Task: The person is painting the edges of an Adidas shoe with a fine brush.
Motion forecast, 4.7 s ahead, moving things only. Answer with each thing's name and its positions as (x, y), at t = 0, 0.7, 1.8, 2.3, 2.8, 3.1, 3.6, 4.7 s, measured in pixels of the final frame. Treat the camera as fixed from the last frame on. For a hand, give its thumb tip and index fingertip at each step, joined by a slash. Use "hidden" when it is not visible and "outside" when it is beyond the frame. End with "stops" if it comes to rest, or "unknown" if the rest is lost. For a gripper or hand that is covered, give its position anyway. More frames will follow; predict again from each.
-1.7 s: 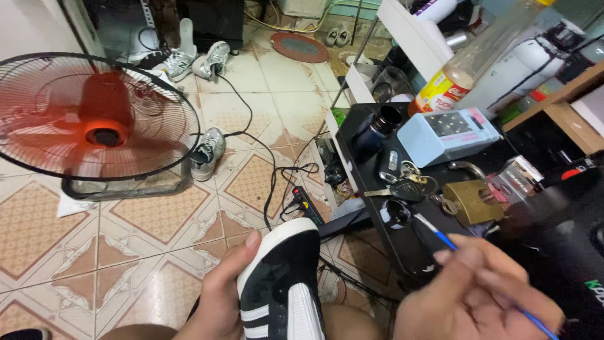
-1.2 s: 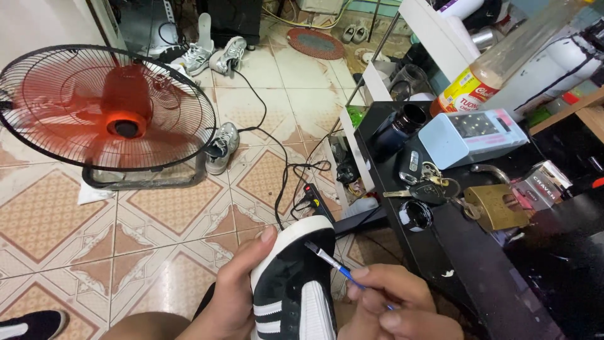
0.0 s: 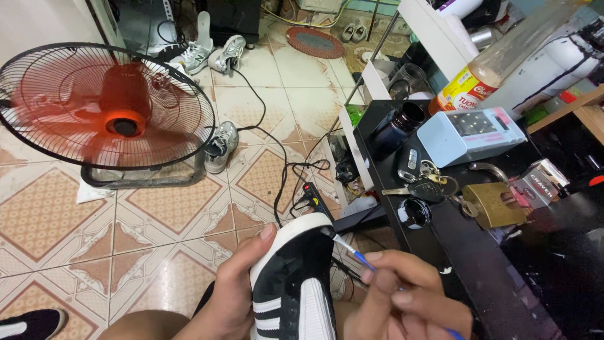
black Adidas sneaker with white stripes: (292, 283) (293, 281) (289, 285) (287, 286) (285, 279) (289, 275) (294, 271) (286, 282)
fine blue paintbrush: (389, 280) (502, 263) (392, 283) (396, 283) (422, 280) (518, 281) (500, 259) (385, 284)
left hand: (270, 226)/(308, 246) (276, 220)/(312, 243) (275, 222)/(305, 247) (274, 223)/(306, 247) (268, 217)/(301, 245) (248, 204)/(293, 232) (260, 207)/(301, 230) (273, 218)/(297, 236)
right hand: (385, 268)/(413, 280) (461, 227)/(484, 245) (357, 250)/(392, 270) (364, 250)/(395, 272) (427, 292)/(449, 281) (489, 239)/(515, 261) (460, 222)/(480, 242) (364, 265)/(395, 278)

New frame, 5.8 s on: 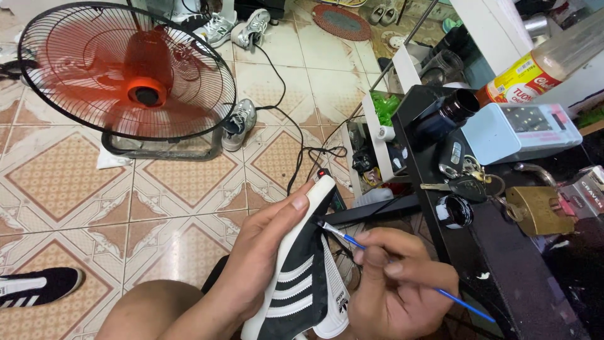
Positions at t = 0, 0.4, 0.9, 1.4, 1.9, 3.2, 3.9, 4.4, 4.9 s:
fine blue paintbrush: (401, 270) (401, 270) (402, 266) (424, 268) (570, 288) (438, 297) (413, 280) (416, 276) (517, 301)
left hand: (299, 201)/(321, 190) (301, 202)/(322, 191) (299, 199)/(323, 190) (294, 195)/(320, 222) (294, 193)/(328, 224) (298, 201)/(333, 228) (297, 202)/(330, 224) (296, 200)/(329, 226) (293, 198)/(332, 221)
right hand: (370, 241)/(400, 264) (370, 238)/(400, 257) (374, 237)/(403, 255) (393, 239)/(426, 258) (528, 236)/(565, 262) (434, 287)/(465, 301) (377, 251)/(412, 267) (378, 248)/(409, 262) (499, 277)/(497, 281)

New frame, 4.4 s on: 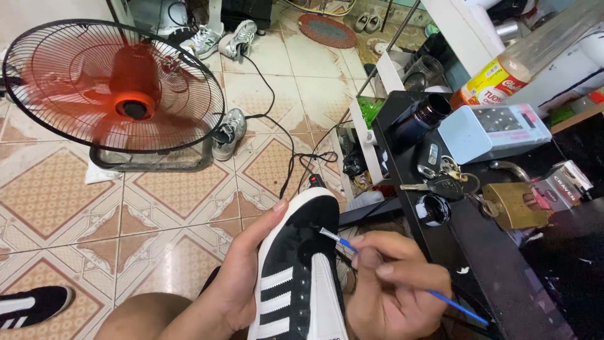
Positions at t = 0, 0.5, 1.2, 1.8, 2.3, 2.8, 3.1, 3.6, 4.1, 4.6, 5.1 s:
fine blue paintbrush: (398, 274) (497, 293) (523, 261) (409, 280) (406, 285) (383, 281) (385, 282) (464, 290) (522, 250) (557, 283) (401, 267)
right hand: (362, 249)/(391, 261) (480, 271)/(478, 275) (486, 218)/(508, 238) (381, 255)/(416, 270) (368, 257)/(403, 272) (346, 254)/(379, 264) (346, 254)/(381, 264) (453, 261)/(480, 282) (473, 213)/(493, 232) (513, 241)/(546, 271) (361, 247)/(394, 256)

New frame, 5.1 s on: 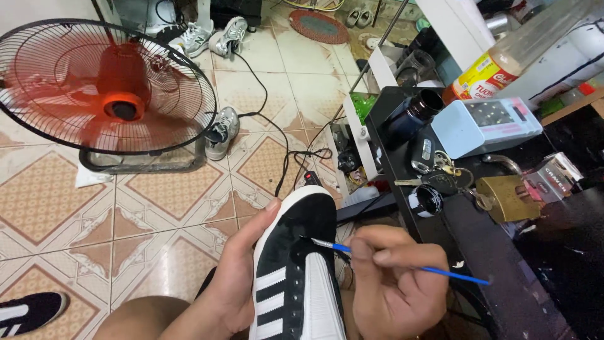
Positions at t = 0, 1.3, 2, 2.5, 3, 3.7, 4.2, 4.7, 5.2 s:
fine blue paintbrush: (396, 262) (401, 276) (547, 282) (509, 247) (507, 282) (397, 277) (394, 276) (391, 277) (389, 284)
right hand: (356, 243)/(389, 251) (358, 254)/(390, 264) (507, 233)/(533, 261) (464, 212)/(486, 227) (493, 259)/(504, 275) (356, 252)/(390, 264) (353, 255)/(385, 265) (353, 251)/(382, 263) (347, 260)/(380, 269)

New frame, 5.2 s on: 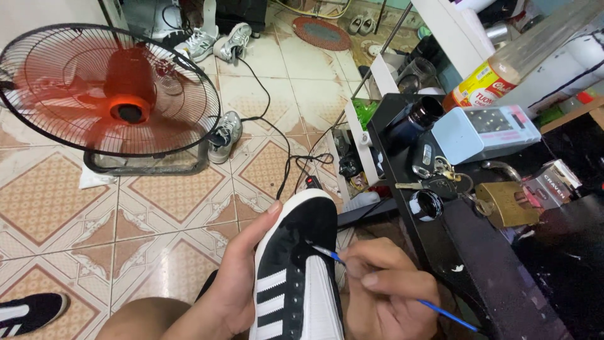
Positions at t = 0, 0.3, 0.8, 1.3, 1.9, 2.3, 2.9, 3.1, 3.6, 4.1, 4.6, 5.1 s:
black Adidas sneaker with white stripes: (295, 269) (297, 266) (281, 258) (288, 258) (330, 267) (255, 248) (264, 246) (266, 249) (268, 256) stops
fine blue paintbrush: (389, 285) (408, 277) (379, 235) (341, 236) (380, 244) (284, 202) (293, 202) (297, 206) (304, 216) stops
small dark paint bottle: (412, 121) (412, 121) (412, 121) (412, 121) (412, 121) (412, 121) (425, 129) (444, 124) (561, 224) (501, 237) (499, 231) (496, 232)
left hand: (275, 206)/(318, 230) (275, 204)/(318, 228) (234, 198)/(319, 206) (241, 218)/(289, 206) (276, 202)/(338, 186) (163, 195)/(231, 157) (179, 199)/(244, 164) (179, 199)/(245, 165) (184, 208)/(247, 168) (188, 205)/(247, 169) (189, 201)/(254, 174) (189, 205)/(253, 175)
right hand: (347, 261)/(380, 270) (377, 257)/(410, 268) (400, 249)/(379, 216) (328, 222)/(328, 204) (421, 261)/(426, 242) (426, 152)/(518, 113) (411, 142)/(466, 92) (428, 130)/(499, 87) (521, 228)/outside (480, 247)/(520, 223) (475, 246)/(507, 214) (472, 244)/(500, 210)

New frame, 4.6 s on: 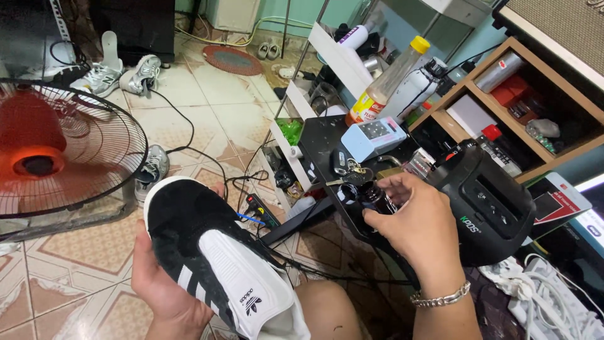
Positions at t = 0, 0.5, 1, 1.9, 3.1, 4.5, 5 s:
fine blue paintbrush: (246, 218) (248, 220) (248, 221) (248, 222) (254, 226) (251, 217) (273, 235)
small dark paint bottle: (377, 198) (376, 199) (376, 199) (377, 198) (366, 151) (321, 141) (321, 141)
left hand: (138, 224)/(195, 192) (139, 227)/(194, 192) (139, 225)/(198, 193) (138, 228)/(198, 194) (152, 223)/(207, 202) (146, 219)/(214, 186) (183, 214)/(246, 199)
right hand: (368, 213)/(383, 187) (366, 212)/(379, 185) (367, 212)/(379, 185) (368, 213)/(377, 184) (353, 160)/(394, 123) (334, 238)/(327, 249) (262, 231)/(262, 216)

